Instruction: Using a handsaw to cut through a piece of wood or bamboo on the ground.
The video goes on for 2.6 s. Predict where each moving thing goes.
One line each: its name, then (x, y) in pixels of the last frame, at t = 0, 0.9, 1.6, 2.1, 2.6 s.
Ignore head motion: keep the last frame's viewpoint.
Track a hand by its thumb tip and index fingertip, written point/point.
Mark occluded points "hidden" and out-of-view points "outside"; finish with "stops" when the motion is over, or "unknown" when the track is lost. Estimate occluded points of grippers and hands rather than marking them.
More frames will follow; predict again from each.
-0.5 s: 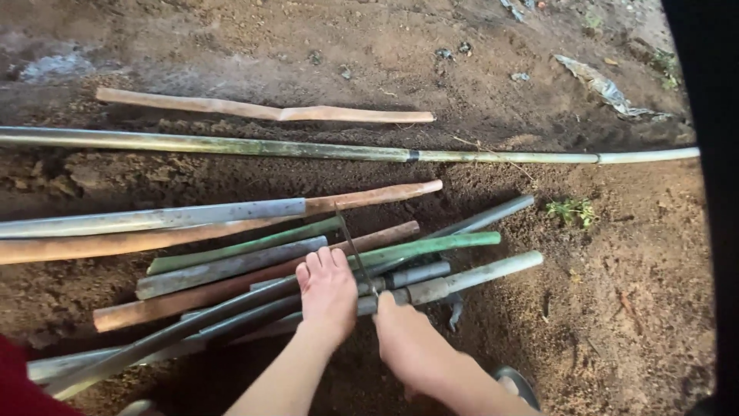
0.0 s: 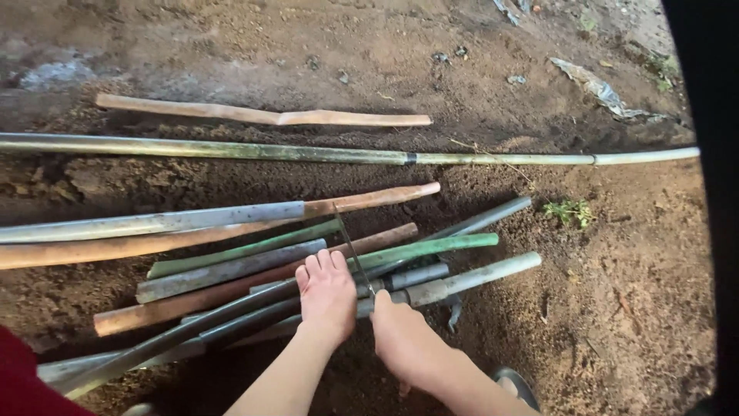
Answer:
thin metal handsaw: (354, 254) (362, 269) (368, 283) (369, 283) (365, 277)
left hand: (334, 298)/(331, 265) (338, 287)/(334, 268) (339, 284)/(336, 269) (338, 288)/(334, 268) (337, 280)/(333, 265)
right hand: (378, 328)/(383, 332) (388, 344)/(395, 345) (412, 373)/(405, 359) (401, 364)/(406, 366) (396, 355)/(406, 363)

